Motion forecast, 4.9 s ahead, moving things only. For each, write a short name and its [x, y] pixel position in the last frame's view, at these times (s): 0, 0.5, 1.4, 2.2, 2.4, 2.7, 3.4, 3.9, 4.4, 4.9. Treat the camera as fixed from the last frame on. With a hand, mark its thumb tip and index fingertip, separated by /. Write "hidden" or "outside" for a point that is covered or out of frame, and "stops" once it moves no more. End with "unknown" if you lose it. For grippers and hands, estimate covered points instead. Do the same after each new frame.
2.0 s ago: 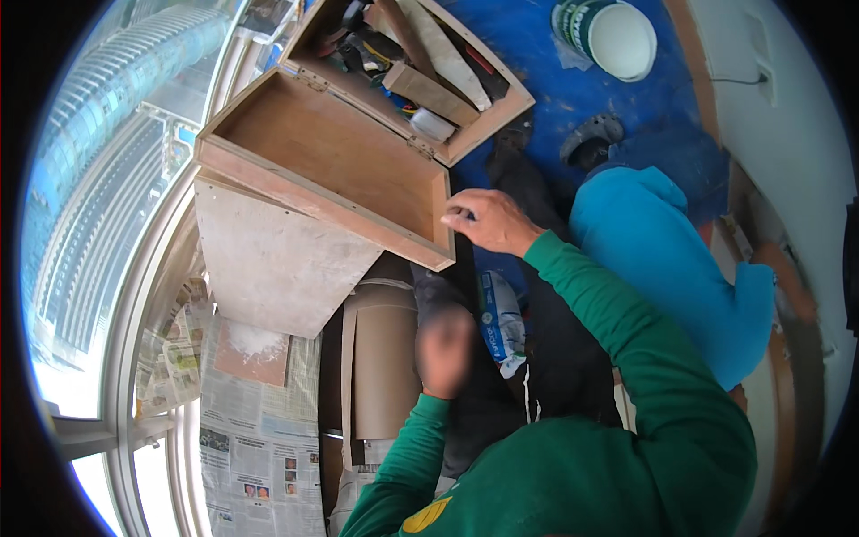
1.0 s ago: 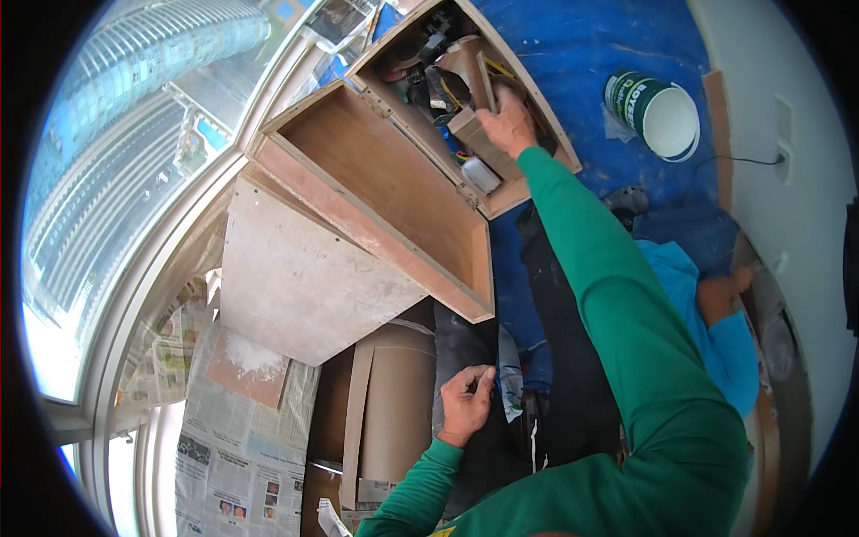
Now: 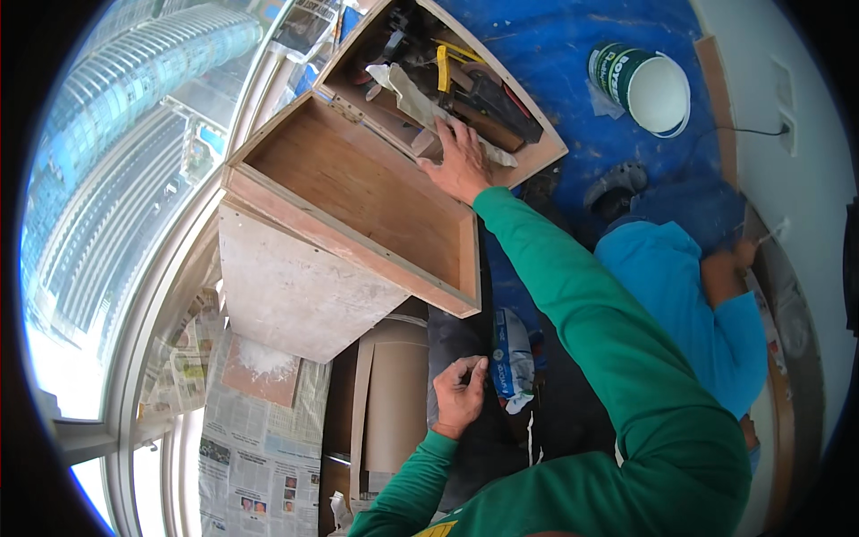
white paper blade sheath: [429, 113] [425, 110] [431, 114] [450, 93] [463, 103] [470, 145] [369, 501] outside outside [406, 517]
dark metal saw blade: hidden hidden hidden hidden hidden hidden hidden hidden [468, 513] [446, 489]
left hand: [485, 363]/[483, 362] [486, 360]/[484, 361] [483, 363]/[482, 360] [487, 361]/[485, 359] [488, 359]/[486, 356] [484, 348]/[486, 339] [419, 447]/[402, 421] [438, 490]/[428, 477] [441, 495]/[430, 467] [427, 486]/[419, 458]
right hand: [423, 162]/[439, 117] [427, 162]/[442, 119] [434, 161]/[447, 124] [475, 147]/[482, 126] [491, 139]/[498, 129] [522, 203]/[526, 193] [440, 497]/[420, 487] outside outside/[472, 523] [452, 517]/[463, 489]

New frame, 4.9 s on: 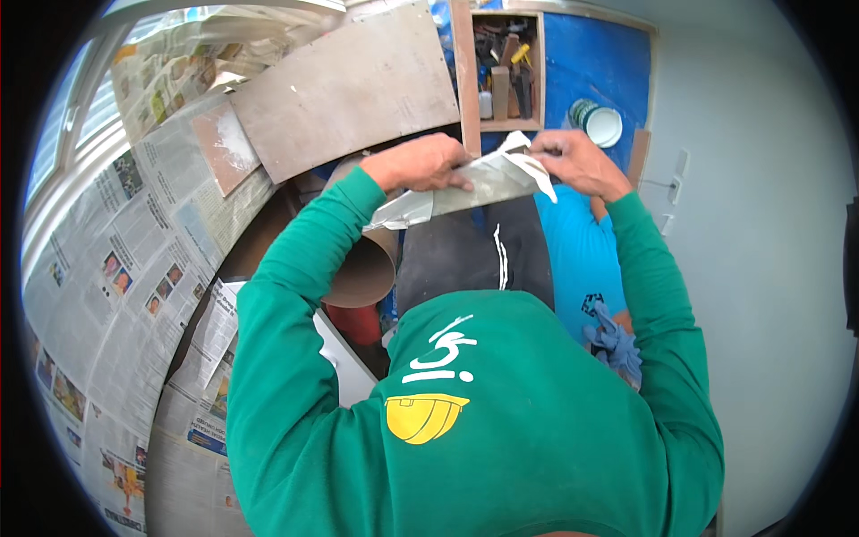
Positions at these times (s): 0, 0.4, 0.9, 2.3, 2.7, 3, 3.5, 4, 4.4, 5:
white paper blade sheath: [467, 188] [426, 144] [381, 99] stops
dark metal saw blade: [523, 152] [495, 109] [506, 80] [545, 333] [501, 288] [478, 283] [532, 277] [515, 289] [504, 313] [512, 320]
small metal bolt: hidden hidden hidden [678, 253] hidden hidden hidden hidden hidden [651, 267]
left hand: [470, 190]/[463, 175] [411, 155]/[399, 143] [343, 93]/[332, 100] [688, 240]/[675, 245] [624, 147]/[633, 178] [634, 139]/[637, 172] [639, 225]/[627, 231] [633, 267]/[621, 241] [633, 269]/[608, 243] [633, 284]/[615, 262]
right hand: [533, 160]/[532, 157] [562, 99]/[556, 102] [581, 103]/[571, 108] [690, 267]/[686, 243] [668, 300]/[662, 261] [615, 298]/[600, 281] [670, 277]/[661, 251] [640, 258]/[626, 243] [631, 269]/[606, 251] [664, 277]/[660, 256]

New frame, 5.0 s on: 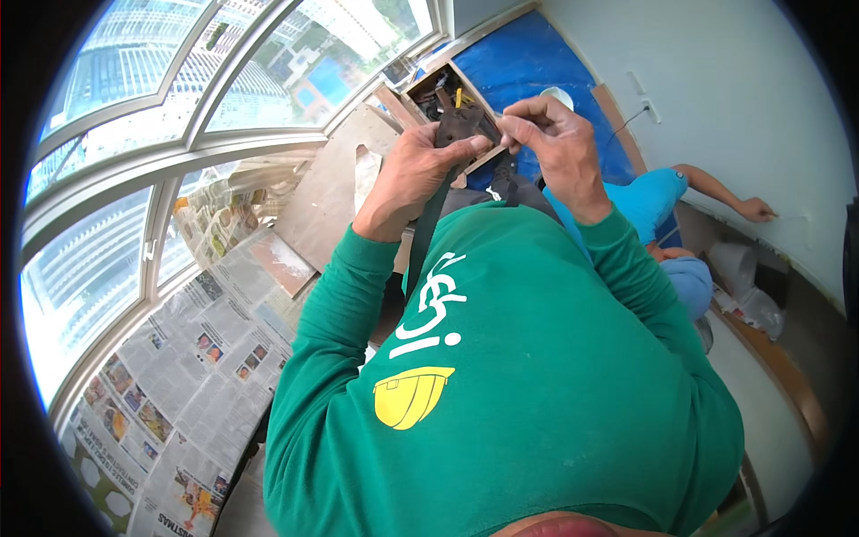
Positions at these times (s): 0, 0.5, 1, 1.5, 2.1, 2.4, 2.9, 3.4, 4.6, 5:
dark metal saw blade: [429, 217] [436, 236] [436, 248] [454, 228] [444, 204] [447, 205] [443, 193] [438, 175] [455, 195] [449, 194]
small metal bolt: [498, 124] [502, 131] [518, 140] [520, 137] [488, 113] [492, 115] [479, 112] [462, 108] [486, 115] [482, 112]
left hand: [485, 140]/[481, 144] [509, 155]/[502, 151] [523, 178]/[515, 175] [527, 175]/[527, 179] [497, 137]/[498, 145] [499, 134]/[500, 147] [473, 109]/[478, 141] [436, 100]/[443, 148] [464, 116]/[466, 156] [460, 112]/[467, 149]
right hand: [507, 119]/[504, 114] [511, 140]/[513, 129] [523, 152]/[520, 142] [529, 152]/[523, 138] [515, 164]/[520, 145] [510, 155]/[517, 140] [522, 154]/[525, 144] [492, 125]/[491, 107] [495, 138]/[504, 118] [492, 135]/[501, 113]

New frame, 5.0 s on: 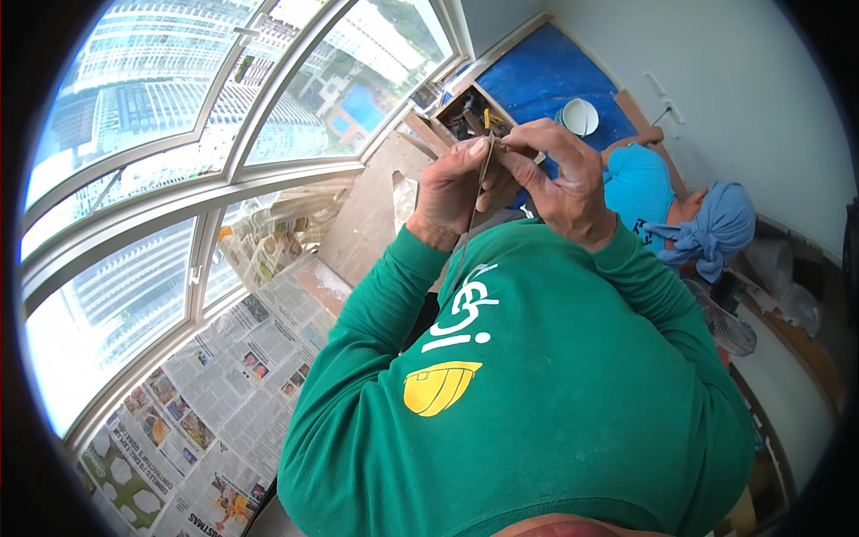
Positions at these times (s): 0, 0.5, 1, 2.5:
small metal bolt: [493, 140] [494, 140] [501, 139] [522, 132]
left hand: [473, 142]/[484, 175] [473, 143]/[484, 178] [479, 137]/[488, 176] [504, 142]/[534, 160]
right hand: [503, 160]/[509, 139] [503, 160]/[507, 132] [513, 160]/[513, 138] [540, 127]/[530, 133]

